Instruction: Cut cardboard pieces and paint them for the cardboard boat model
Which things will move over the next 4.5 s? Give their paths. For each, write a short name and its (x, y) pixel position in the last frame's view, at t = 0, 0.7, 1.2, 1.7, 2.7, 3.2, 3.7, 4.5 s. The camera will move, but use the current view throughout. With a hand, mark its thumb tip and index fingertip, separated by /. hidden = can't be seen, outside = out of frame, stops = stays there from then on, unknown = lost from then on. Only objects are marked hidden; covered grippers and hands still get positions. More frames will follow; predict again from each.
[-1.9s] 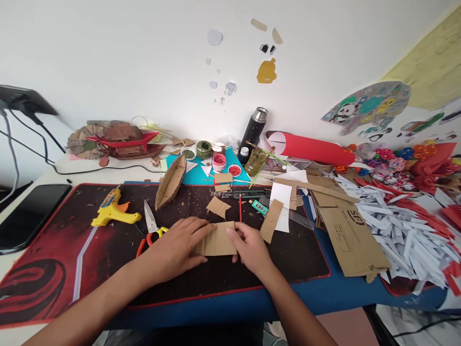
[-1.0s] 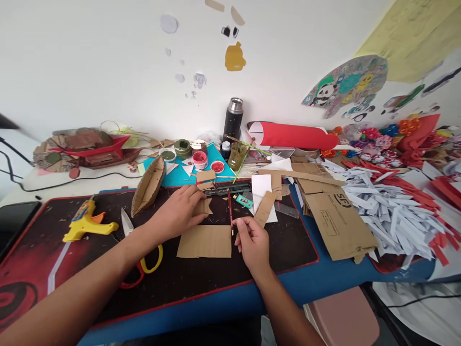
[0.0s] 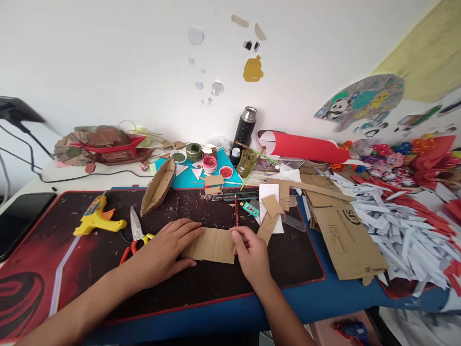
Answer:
rectangular cardboard piece: (210, 245) (206, 231) (208, 226) stops
green paintbrush: (251, 171) (251, 171) (251, 169) (249, 173) (244, 171) (247, 195) (214, 213) (193, 188)
green paintbrush: (260, 154) (260, 154) (260, 154) (258, 152) (244, 101) (259, 146) stops
left hand: (192, 258)/(206, 231) (192, 243)/(198, 221) (194, 226)/(205, 215) (254, 153)/(252, 156) (247, 111)/(244, 110) (253, 144)/(251, 135) (220, 191)/(211, 201) (189, 177)/(191, 192)
right hand: (234, 230)/(227, 233) (251, 186)/(248, 189) (250, 171)/(251, 183) (247, 172)/(246, 180) (241, 172)/(241, 180) (241, 196)/(243, 205) (210, 213)/(215, 221) (201, 184)/(196, 192)

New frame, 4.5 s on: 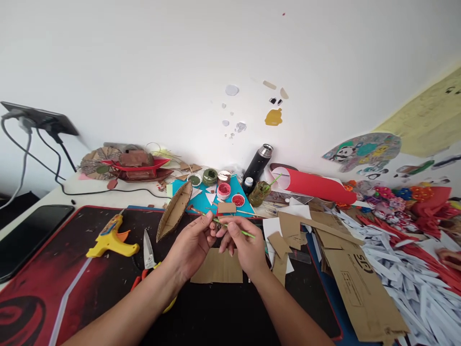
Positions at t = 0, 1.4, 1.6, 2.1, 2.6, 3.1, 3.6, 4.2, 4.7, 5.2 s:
green paintbrush: (223, 224) (237, 170) (240, 167) (244, 172) (244, 176) (243, 180) (244, 181) (247, 179) stops
left hand: (216, 210)/(213, 223) (228, 232)/(228, 249) (228, 233)/(228, 250) (229, 236)/(228, 252) stops
right hand: (230, 220)/(218, 224) (230, 165)/(231, 177) (234, 159)/(233, 172) (238, 166)/(238, 176) (240, 174)/(238, 181) (241, 181)/(236, 184) (242, 181)/(236, 184) (244, 178)/(239, 180) stops

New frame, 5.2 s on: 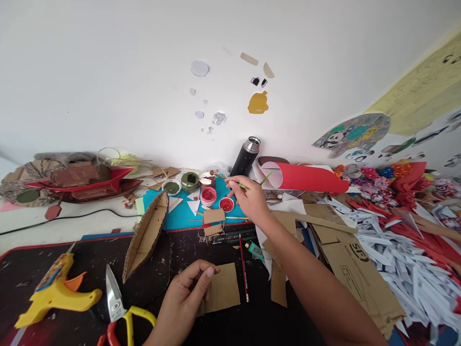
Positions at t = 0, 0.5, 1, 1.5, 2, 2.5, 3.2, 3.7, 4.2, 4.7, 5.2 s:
rectangular cardboard piece: (223, 286) (223, 286) (209, 290) (209, 267) stops
green paintbrush: (233, 182) (233, 182) (240, 194) (251, 266) (235, 274) (237, 285) (243, 269) (248, 271) (252, 276) (252, 271) (246, 264)
left hand: (215, 266)/(218, 277) (213, 268)/(216, 278) (186, 316)/(195, 265) (189, 295)/(192, 264) (188, 292)/(188, 258) (187, 292)/(187, 253) stops
right hand: (231, 182)/(225, 184) (229, 183)/(223, 185) (244, 186)/(235, 192) (260, 253)/(246, 259) (233, 269)/(223, 274) (236, 278)/(224, 287) (242, 265)/(232, 269) (250, 263)/(240, 274) (256, 264)/(247, 277) (257, 261)/(248, 273) (249, 256)/(238, 266)

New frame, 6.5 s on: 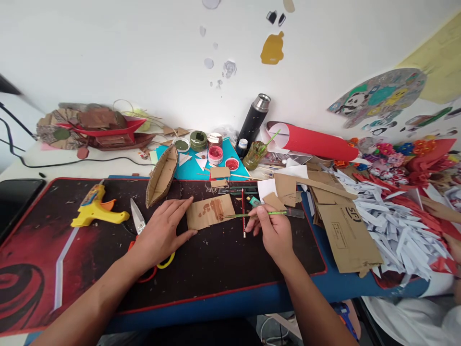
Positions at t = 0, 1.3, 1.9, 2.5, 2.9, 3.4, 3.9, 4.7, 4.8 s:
green paintbrush: (252, 215) (254, 218) (257, 211) (259, 211) (255, 206) (255, 207) (249, 209) (253, 210) (253, 210)
right hand: (259, 205)/(248, 217) (260, 209)/(248, 221) (263, 203)/(252, 212) (263, 202)/(252, 212) (256, 201)/(246, 208) (257, 203)/(246, 209) (246, 205)/(236, 212) (255, 207)/(244, 214) (257, 207)/(246, 213)

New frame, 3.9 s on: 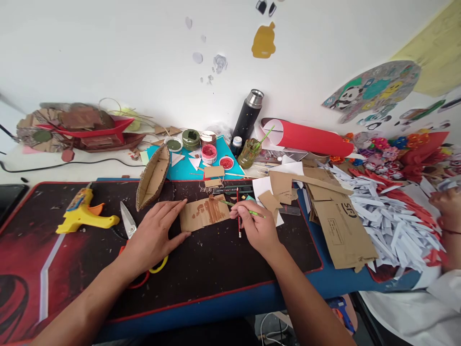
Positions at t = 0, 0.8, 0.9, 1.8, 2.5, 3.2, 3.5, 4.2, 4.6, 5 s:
green paintbrush: (243, 209) (247, 210) (247, 210) (248, 209) (250, 213) (249, 216) (256, 226) (254, 220) (252, 216) (248, 210)
right hand: (240, 205)/(230, 212) (249, 207)/(239, 214) (251, 207)/(241, 213) (250, 206)/(239, 212) (254, 211)/(243, 217) (252, 213)/(241, 220) (259, 221)/(247, 230) (256, 214)/(244, 223) (256, 211)/(245, 221) (249, 205)/(239, 213)

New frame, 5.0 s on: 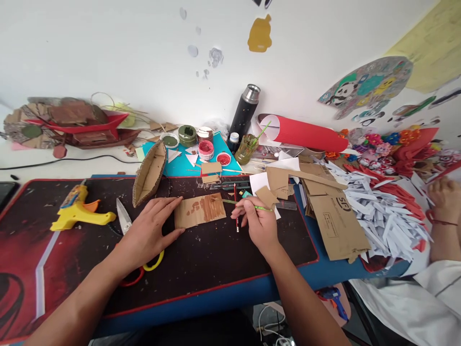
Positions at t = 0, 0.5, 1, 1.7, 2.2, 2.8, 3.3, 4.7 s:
green paintbrush: (246, 205) (248, 211) (243, 201) (248, 202) (254, 213) (255, 228) (250, 226) (254, 225)
right hand: (247, 200)/(236, 207) (250, 203)/(239, 213) (239, 197)/(229, 204) (253, 196)/(241, 203) (259, 207)/(248, 215) (261, 223)/(248, 231) (250, 221)/(238, 229) (259, 217)/(248, 229)

